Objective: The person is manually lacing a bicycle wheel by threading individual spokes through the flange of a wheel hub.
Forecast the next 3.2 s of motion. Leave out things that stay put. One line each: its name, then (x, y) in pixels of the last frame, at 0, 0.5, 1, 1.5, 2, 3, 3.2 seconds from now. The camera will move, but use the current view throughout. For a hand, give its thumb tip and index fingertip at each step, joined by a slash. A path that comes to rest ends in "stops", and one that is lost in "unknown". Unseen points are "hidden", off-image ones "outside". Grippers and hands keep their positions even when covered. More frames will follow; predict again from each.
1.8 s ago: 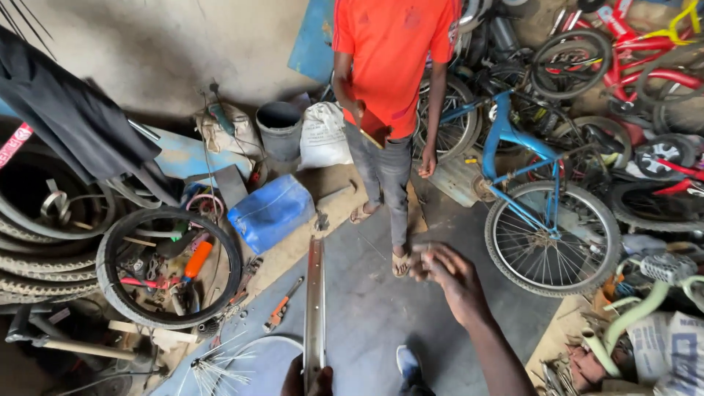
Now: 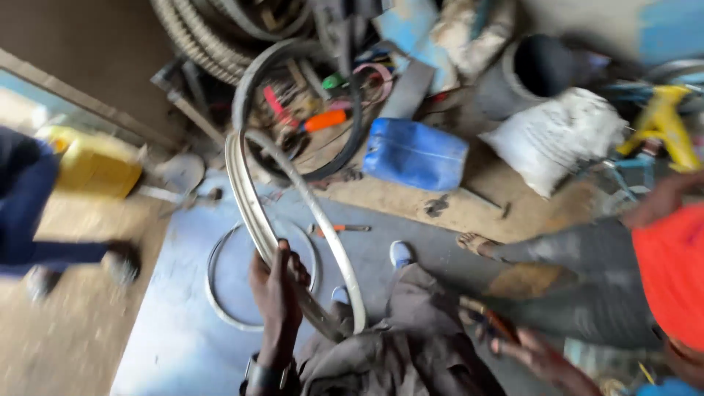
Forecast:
wide silver bicycle rim: (295, 233) (224, 203) (314, 284) (308, 296) (304, 304) (336, 282) (320, 294)
smartphone: (487, 320) (409, 242) (403, 252) (252, 219) (281, 233) hidden hidden
left hand: (284, 241)/(285, 253) (254, 246)/(254, 254) (358, 306)/(315, 275) unknown
right hand: (494, 343)/(480, 336) (395, 285)/(376, 276) (398, 306)/(386, 311) (329, 262)/(304, 282) (345, 272)/(335, 294) (296, 263)/(305, 276) (327, 302)/(326, 310)

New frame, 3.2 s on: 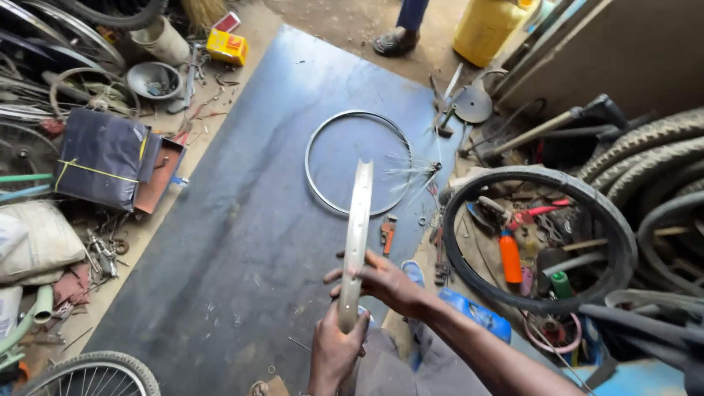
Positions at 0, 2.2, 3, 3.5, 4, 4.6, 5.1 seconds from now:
wide silver bicycle rim: (355, 251) hidden (383, 301) (402, 305) (385, 292) (370, 290) (372, 290)
wheel hub with loose spokes: (433, 168) (412, 173) (395, 222) (391, 236) (384, 236) (381, 230) (387, 227)
right hand: (352, 265)/(339, 256) (404, 171)/(408, 171) (397, 218)/(399, 220) (395, 230)/(394, 230) (390, 233)/(386, 235) (390, 228)/(384, 231) (393, 224)/(390, 228)

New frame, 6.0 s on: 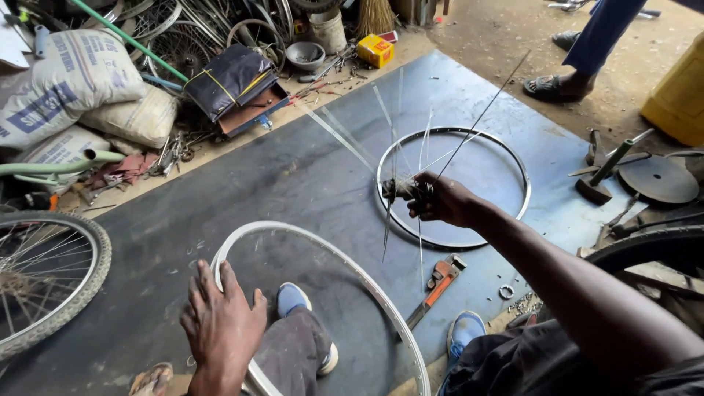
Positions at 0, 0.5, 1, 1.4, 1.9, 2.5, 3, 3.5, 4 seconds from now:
wide silver bicycle rim: (321, 324) (299, 297) stops
wheel hub with loose spokes: (405, 190) (400, 213) (384, 219) (371, 202) (346, 183) (320, 183) (332, 185) (336, 193) (311, 185)
left hand: (261, 290)/(226, 261) (375, 218)/(369, 197) (376, 228)/(374, 189) (366, 210)/(360, 191) (344, 193)/(330, 179) (319, 189)/(301, 185) (333, 195)/(316, 192) (333, 203)/(316, 201) (311, 197)/(286, 199)
right hand: (416, 177)/(407, 194) (407, 197)/(406, 217) (388, 205)/(386, 226) (386, 180)/(385, 212) (407, 194)/(399, 192) (380, 218)/(383, 223) (367, 197)/(350, 180) (365, 199)/(368, 204) (399, 249)/(399, 253)

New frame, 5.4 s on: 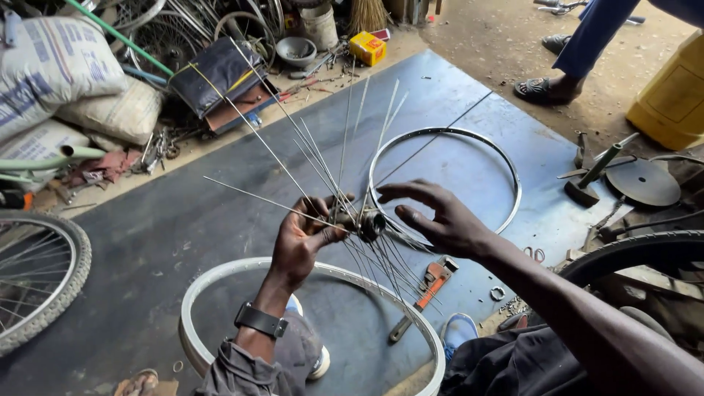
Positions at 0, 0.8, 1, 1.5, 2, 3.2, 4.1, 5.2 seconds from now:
wheel hub with loose spokes: (356, 222) (379, 236) (377, 234) (374, 237) (380, 246) (372, 241) (357, 229) (363, 257)
left hand: (349, 225)/(329, 211) (371, 239)/(365, 223) (356, 236)/(354, 224) (371, 231)/(365, 231) (361, 238)/(348, 243) (361, 241)/(347, 242) (349, 234)/(338, 219) (359, 252)/(357, 243)
right hand: (395, 206)/(377, 189) (398, 213)/(388, 213) (402, 213)/(382, 210) (387, 242)/(384, 219) (379, 250)/(380, 221) (391, 222)/(389, 209) (402, 196)/(397, 200) (376, 253)/(363, 232)

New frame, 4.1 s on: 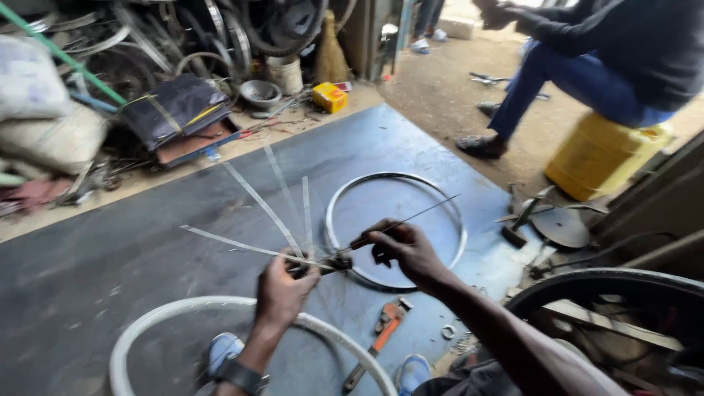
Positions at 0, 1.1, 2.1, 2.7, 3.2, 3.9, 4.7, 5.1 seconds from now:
wheel hub with loose spokes: (324, 264) (326, 294) (305, 250) (329, 266) (337, 283) (349, 301) (355, 301) (349, 301)
left hand: (316, 269)/(305, 254) (320, 290)/(319, 281) (293, 246)/(283, 248) (312, 257)/(310, 254) (327, 277)/(328, 275) (334, 280)/(323, 282) (341, 285)/(331, 276) (330, 263)/(323, 286)
right hand: (368, 232)/(364, 235) (343, 288)/(330, 267) (372, 281)/(355, 280) (341, 290)/(340, 233) (340, 283)/(341, 252) (347, 283)/(350, 240) (345, 262)/(344, 259) (350, 263)/(346, 256)

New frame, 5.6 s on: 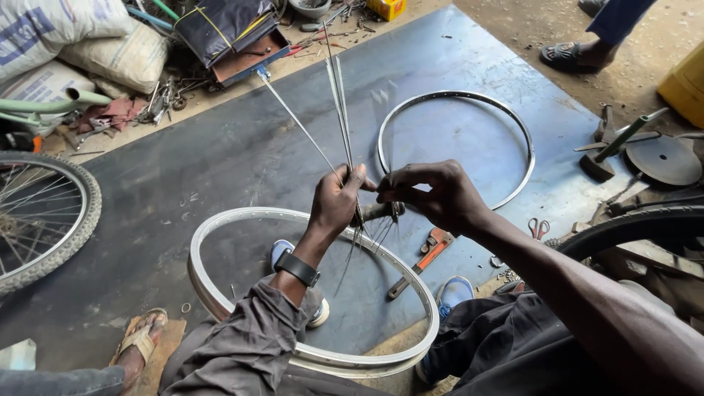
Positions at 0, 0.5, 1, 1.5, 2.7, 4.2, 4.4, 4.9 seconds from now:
wheel hub with loose spokes: (377, 210) (393, 220) (385, 213) (373, 217) (353, 181) (424, 175) (412, 164) (391, 165)
left hand: (363, 168)/(366, 187) (392, 193)/(392, 177) (385, 174)/(388, 157) (372, 180)/(378, 152) (326, 171)/(313, 158) (430, 182)/(421, 150) (421, 174)/(418, 148) (406, 174)/(398, 145)
right hand: (382, 196)/(377, 194) (377, 181)/(372, 173) (380, 139)/(384, 145) (387, 142)/(379, 139) (362, 206)/(373, 181) (438, 203)/(415, 161) (431, 207)/(413, 148) (462, 132)/(454, 131)

